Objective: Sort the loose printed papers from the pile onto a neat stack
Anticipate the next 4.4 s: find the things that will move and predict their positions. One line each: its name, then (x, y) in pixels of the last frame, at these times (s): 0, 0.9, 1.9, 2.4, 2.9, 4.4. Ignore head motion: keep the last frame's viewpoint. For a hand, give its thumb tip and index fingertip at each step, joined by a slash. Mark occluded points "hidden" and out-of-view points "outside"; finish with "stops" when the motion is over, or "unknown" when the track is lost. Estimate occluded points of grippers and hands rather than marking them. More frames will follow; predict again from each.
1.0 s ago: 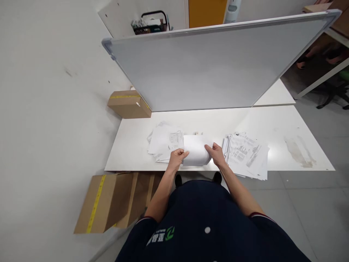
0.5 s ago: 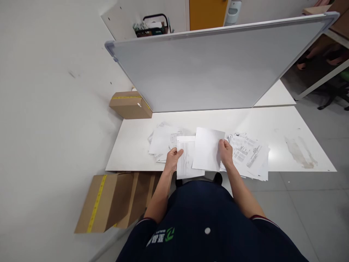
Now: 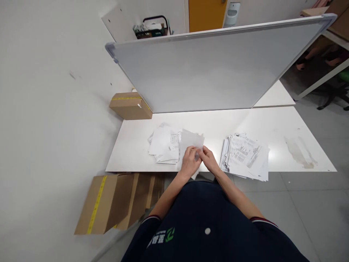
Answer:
white paper sheets with blank back: (191, 146) (199, 150) (201, 152) (196, 152) (203, 158) (225, 154)
left hand: (200, 156)/(201, 151) (190, 150)/(190, 149) (189, 149)/(186, 143) (191, 154)/(193, 150) (192, 152)/(192, 151) (186, 148)/(186, 142)
right hand: (200, 149)/(196, 150) (207, 149)/(206, 146) (208, 148)/(206, 147) (206, 153)/(203, 152) (207, 151)/(207, 151) (231, 151)/(232, 153)

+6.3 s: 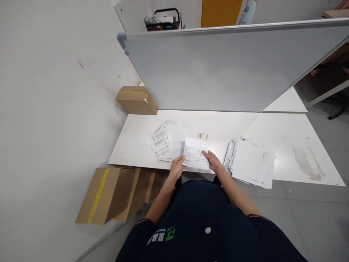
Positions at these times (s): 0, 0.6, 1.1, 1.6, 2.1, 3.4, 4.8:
printed paper sheets: (196, 153) (204, 152) (195, 155) (202, 148) (205, 150) (203, 155) (214, 156)
left hand: (185, 155)/(188, 157) (179, 148)/(180, 152) (183, 141)/(188, 147) (196, 148)/(196, 147) (196, 150)/(195, 148) (194, 157)/(195, 155) (197, 150)/(203, 143)
right hand: (202, 151)/(200, 153) (217, 153)/(215, 154) (205, 149)/(205, 149) (212, 149)/(210, 148) (211, 151)/(210, 147) (218, 156)/(216, 156) (220, 158)/(220, 160)

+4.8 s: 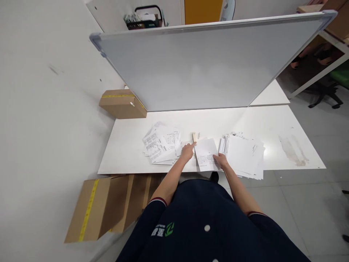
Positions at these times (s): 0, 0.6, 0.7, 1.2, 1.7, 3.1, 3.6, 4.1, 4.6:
printed paper sheets: (207, 154) (224, 154) (235, 154) (241, 156) stops
printed paper sheets: hidden hidden hidden (154, 141) (172, 142) (187, 152) (186, 153) (187, 148) (198, 150)
left hand: (190, 150)/(195, 143) (184, 149)/(185, 143) (176, 150)/(173, 143) (165, 150)/(167, 152) (178, 153)/(175, 155) (181, 158)/(180, 157) (181, 161)/(181, 158) (181, 157)/(180, 151) (188, 152)/(189, 150)
right hand: (214, 156)/(214, 157) (231, 155)/(232, 157) (242, 157)/(243, 157) (225, 152)/(228, 148) (188, 146)/(184, 151) (192, 155)/(193, 153) (194, 154)/(194, 155) (198, 155)/(196, 153) (202, 152)/(202, 149)

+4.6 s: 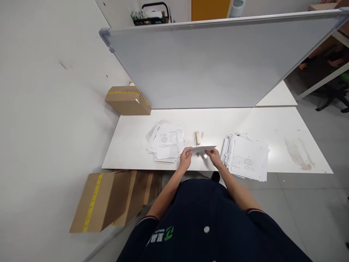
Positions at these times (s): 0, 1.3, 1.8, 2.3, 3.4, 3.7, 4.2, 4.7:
printed paper sheets: (202, 148) (196, 152) (196, 150) (197, 152) (209, 154) (211, 153) (242, 153) (243, 154)
printed paper sheets: (168, 143) (168, 143) (168, 143) (168, 143) (168, 143) (168, 143) (168, 143) (179, 139)
left hand: (192, 150)/(192, 148) (190, 153)/(189, 147) (191, 152)/(191, 149) (189, 153)/(191, 152) (194, 148)/(198, 142) (195, 149)/(198, 142) (178, 153)/(172, 148) (181, 152)/(182, 153)
right hand: (206, 150)/(205, 148) (209, 153)/(205, 152) (207, 153)/(205, 151) (208, 154)/(207, 154) (214, 155)/(215, 156) (216, 154)/(216, 155) (250, 153)/(258, 152) (199, 150)/(197, 151)

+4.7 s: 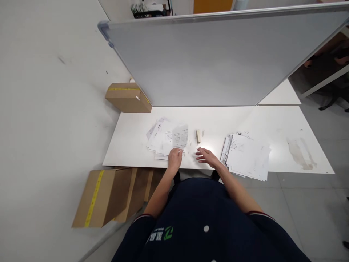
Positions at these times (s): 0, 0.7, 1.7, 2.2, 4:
printed paper sheets: (180, 138) (195, 153) (197, 151) stops
left hand: (182, 151)/(183, 152) (185, 149)/(186, 148) (188, 148)/(189, 146) (192, 150)/(194, 148) (192, 151)/(191, 150)
right hand: (200, 149)/(198, 150) (204, 150)/(203, 152) (207, 146)/(209, 143) (210, 149)/(208, 146) (207, 152)/(206, 152)

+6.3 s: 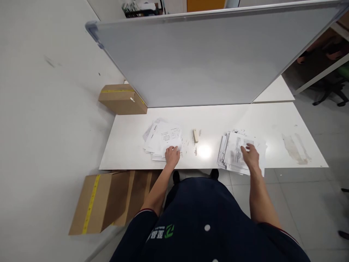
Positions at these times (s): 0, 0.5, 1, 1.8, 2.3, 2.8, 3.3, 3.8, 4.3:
printed paper sheets: (171, 139) (182, 144) (190, 152) (193, 155) (197, 160) (192, 152) (197, 152) (197, 150) (194, 146)
left hand: (178, 151)/(178, 148) (188, 156)/(189, 158) (175, 150)/(181, 150) (182, 151)/(179, 148) (188, 158)/(189, 156) (181, 153)/(180, 151) (186, 149)/(189, 148) (188, 151)/(189, 148) (186, 150)/(182, 144)
right hand: (241, 147)/(246, 144) (191, 147)/(192, 151) (199, 152)/(199, 153) (202, 155)/(200, 154) (204, 150)/(202, 152) (219, 142)/(219, 147) (207, 144)/(210, 149) (206, 148)/(203, 146) (203, 148)/(202, 146)

